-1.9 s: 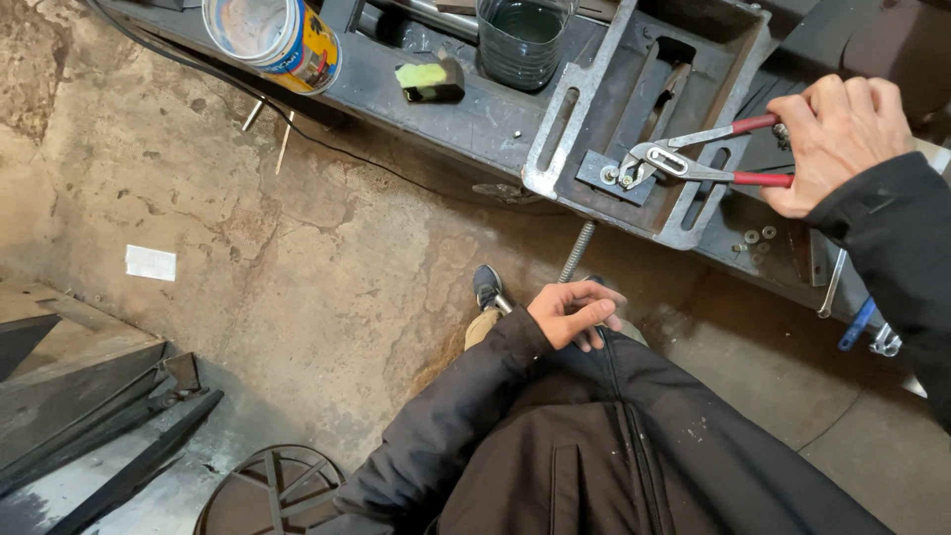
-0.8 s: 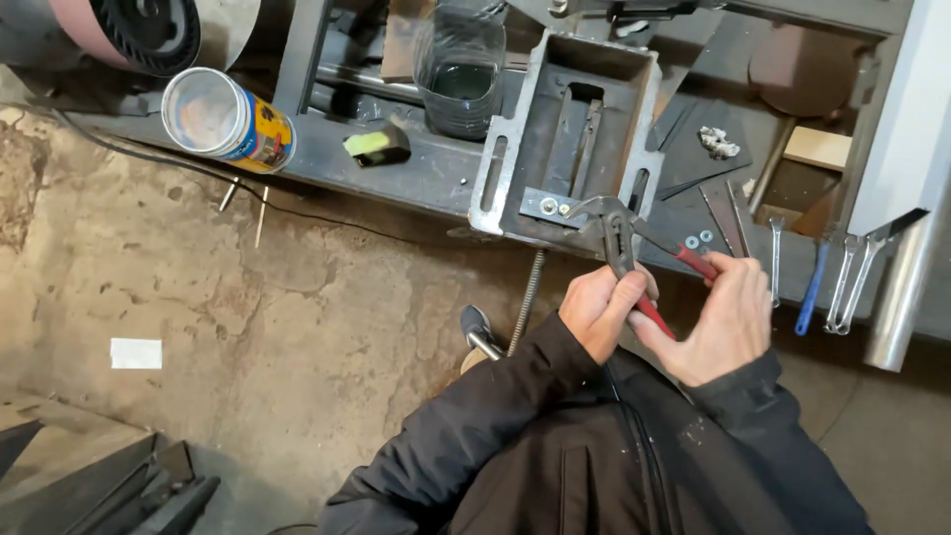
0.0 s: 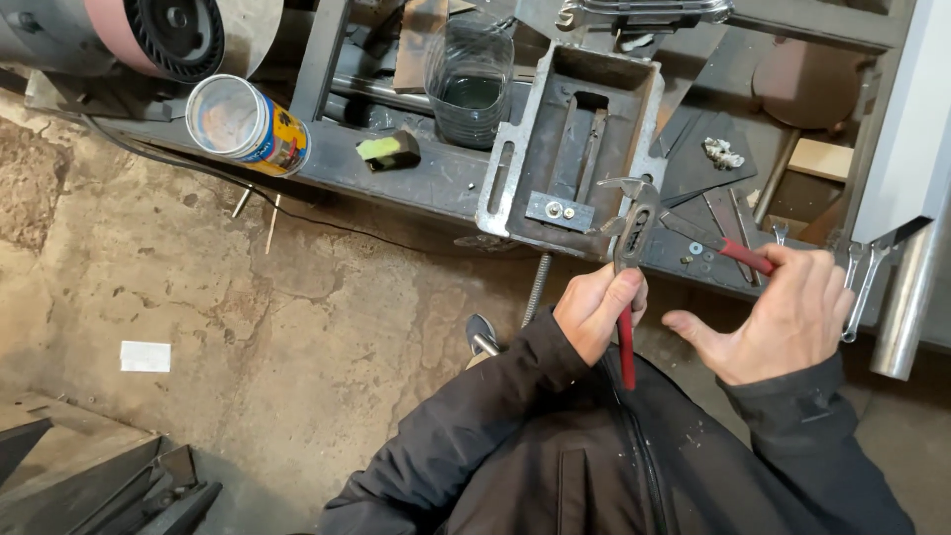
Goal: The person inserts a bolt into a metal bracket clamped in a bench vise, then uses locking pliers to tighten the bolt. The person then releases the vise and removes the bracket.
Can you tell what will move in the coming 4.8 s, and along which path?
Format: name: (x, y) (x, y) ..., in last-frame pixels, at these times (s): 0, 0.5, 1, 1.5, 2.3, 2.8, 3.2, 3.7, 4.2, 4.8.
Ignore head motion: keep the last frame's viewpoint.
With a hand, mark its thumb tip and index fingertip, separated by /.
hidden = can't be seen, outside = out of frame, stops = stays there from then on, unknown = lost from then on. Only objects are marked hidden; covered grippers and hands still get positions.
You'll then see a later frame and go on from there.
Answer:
red-handled pliers: (642, 250) (651, 247) (647, 224) (644, 221) (648, 207) (631, 199) (626, 195) (625, 191) (622, 195) (624, 199)
left hand: (631, 276)/(636, 311) (645, 251)/(658, 273) (642, 215)/(658, 246) (642, 224)/(667, 260) (661, 230)/(667, 233) (690, 204)/(700, 168) (684, 217)/(701, 173) (691, 218)/(700, 175) (689, 211)/(700, 179) (691, 213)/(699, 192)
right hand: (660, 312)/(765, 265) (656, 313)/(748, 252) (653, 277)/(729, 211) (669, 262)/(725, 209) (695, 237)/(730, 182) (728, 211)/(735, 184) (723, 213)/(741, 185) (710, 218)/(744, 181) (732, 207)/(742, 170) (715, 221)/(753, 215)

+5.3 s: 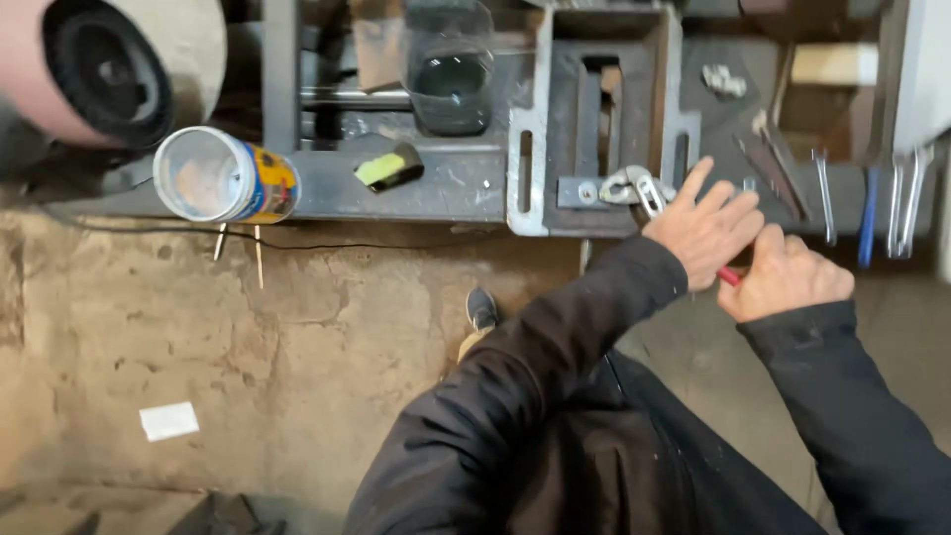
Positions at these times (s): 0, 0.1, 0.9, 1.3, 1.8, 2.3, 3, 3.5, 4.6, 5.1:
red-handled pliers: (655, 201) (658, 193) (654, 199) (653, 205) (647, 220) (646, 201) (651, 202) (652, 207) (391, 311) (391, 304)
small bolt: (606, 193) (607, 181) (602, 204) (599, 204) (601, 203) (596, 208) (604, 184) (603, 187) (589, 187) (584, 186)
left hand: (733, 226)/(744, 212) (731, 238)/(744, 223) (741, 224)/(748, 206) (732, 227)/(741, 210) (698, 277)/(728, 257) (723, 223)/(734, 200) (726, 240)/(731, 237) (719, 259)/(735, 246) (406, 317)/(397, 310) (402, 307)/(395, 307)
right hand: (736, 259)/(773, 252) (730, 271)/(766, 264) (762, 236)/(798, 224) (755, 254)/(784, 247) (714, 306)/(749, 297) (754, 247)/(785, 219) (725, 283)/(752, 277) (696, 290)/(749, 287) (583, 193)/(597, 178) (579, 201)/(586, 171)

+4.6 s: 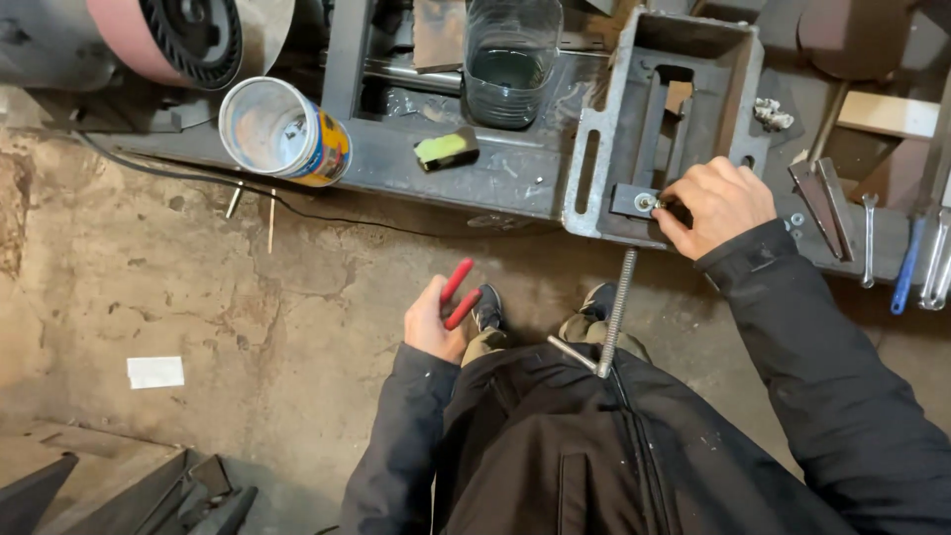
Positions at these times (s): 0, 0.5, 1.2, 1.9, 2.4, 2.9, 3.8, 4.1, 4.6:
red-handled pliers: (452, 303) (453, 297) (461, 294) (469, 335) (435, 367) (422, 316) (456, 272) (536, 164) (566, 138)
metal vise with screw handle: (669, 134) (669, 134) (669, 134) (669, 134) (686, 156) (683, 158) (677, 149) (668, 139) (656, 140)
left hand: (464, 311)/(459, 303) (464, 301)/(458, 300) (471, 306)/(462, 302) (481, 355)/(474, 342) (438, 386)/(444, 372) (420, 334)/(428, 324) (455, 298)/(466, 275) (554, 182)/(559, 175) (589, 169)/(571, 170)
right hand: (656, 208)/(672, 195) (649, 216)/(661, 187) (636, 219)/(646, 176) (570, 382)/(573, 359) (581, 385)/(567, 387) (576, 375)/(580, 372) (604, 382)/(582, 391) (593, 368)/(574, 382) (556, 382)/(550, 401)

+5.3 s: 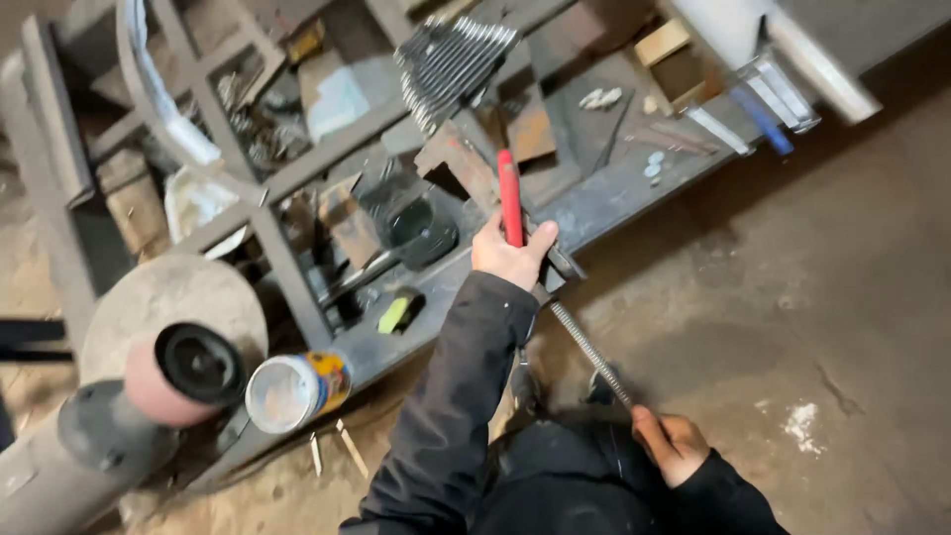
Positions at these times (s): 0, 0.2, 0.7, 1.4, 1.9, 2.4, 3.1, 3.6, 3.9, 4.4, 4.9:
red-handled pliers: (513, 223) (544, 186) (596, 139) (486, 300) (496, 242) (541, 181) (478, 350) (455, 411) (432, 426) (396, 417) (397, 407)
metal vise with screw handle: (490, 193) (505, 175) (547, 157) (514, 264) (486, 233) (518, 191) (565, 209) (568, 202) (550, 207) (539, 207) (516, 221)
left hand: (546, 229)/(522, 216) (578, 197)/(551, 186) (621, 156)/(612, 166) (504, 270)/(526, 282) (524, 230)/(525, 241) (572, 174)/(566, 189) (508, 319)/(512, 291) (474, 391)/(479, 371) (450, 410)/(462, 391) (413, 405)/(427, 386) (416, 394)/(430, 378)
right hand: (640, 415)/(638, 444) (656, 400)/(653, 435) (685, 381)/(679, 395) (681, 392)/(709, 394) (657, 404)/(667, 398) (671, 395)/(668, 392) (667, 374)/(677, 407) (682, 369)/(660, 402) (696, 387)/(658, 390) (711, 351)/(700, 349) (628, 415)/(627, 382)

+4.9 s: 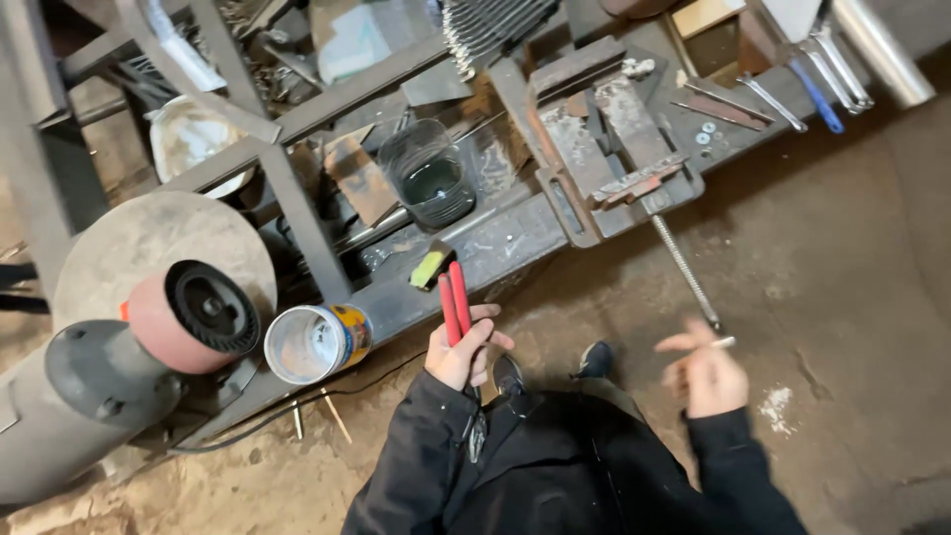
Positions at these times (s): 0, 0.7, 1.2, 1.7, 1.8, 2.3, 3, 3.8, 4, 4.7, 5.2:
red-handled pliers: (461, 336) (466, 335) (475, 335) (480, 330) (479, 339) (462, 351) (469, 348) (477, 343) (474, 347) (484, 341) (484, 343)
metal vise with screw handle: (603, 141) (632, 129) (613, 129) (596, 131) (596, 133) (611, 133) (610, 126) (611, 133) (611, 136) (609, 138) (601, 136)
left hand: (484, 321)/(493, 307) (488, 329)/(495, 318) (497, 329)/(506, 316) (507, 325)/(513, 315) (504, 327)/(511, 316) (482, 342)/(494, 327) (493, 340)/(499, 330) (497, 339)/(508, 325) (496, 339)/(506, 325) (506, 335)/(510, 324) (502, 334)/(512, 323)
right hand: (690, 349)/(688, 318) (738, 312)/(726, 304) (732, 317)/(739, 314) (726, 312)/(677, 311) (693, 317)/(676, 323) (730, 335)/(737, 331) (704, 317)/(726, 284) (721, 341)/(717, 323) (752, 293)/(758, 304) (662, 333)/(694, 289) (715, 291)/(698, 283)

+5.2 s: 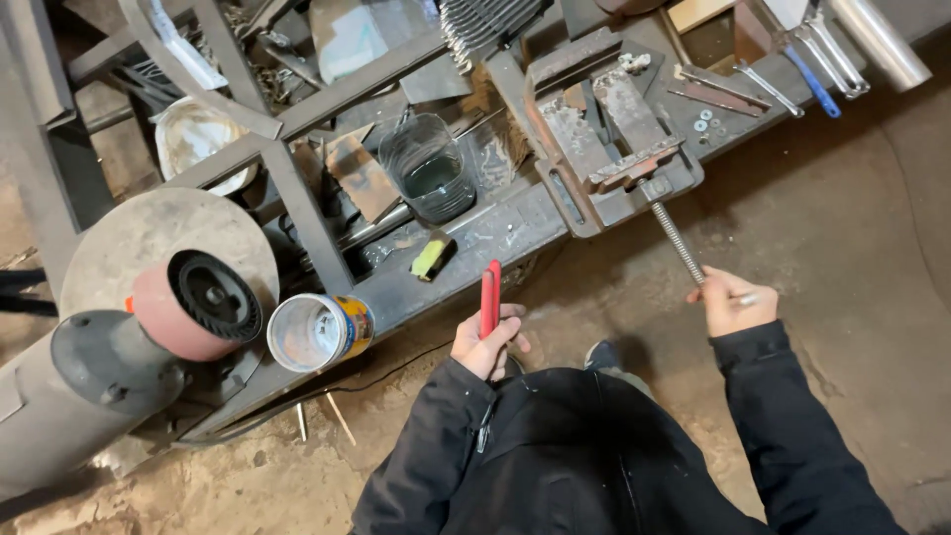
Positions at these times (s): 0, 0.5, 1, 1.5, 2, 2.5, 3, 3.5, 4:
right hand: (719, 276)/(702, 269) (737, 286)/(763, 265) (737, 284)/(681, 281) (689, 314)/(722, 297) (753, 253)/(718, 280) (703, 291)/(718, 279) (695, 316)/(697, 312) (712, 311)/(733, 286) (745, 328)/(752, 315)

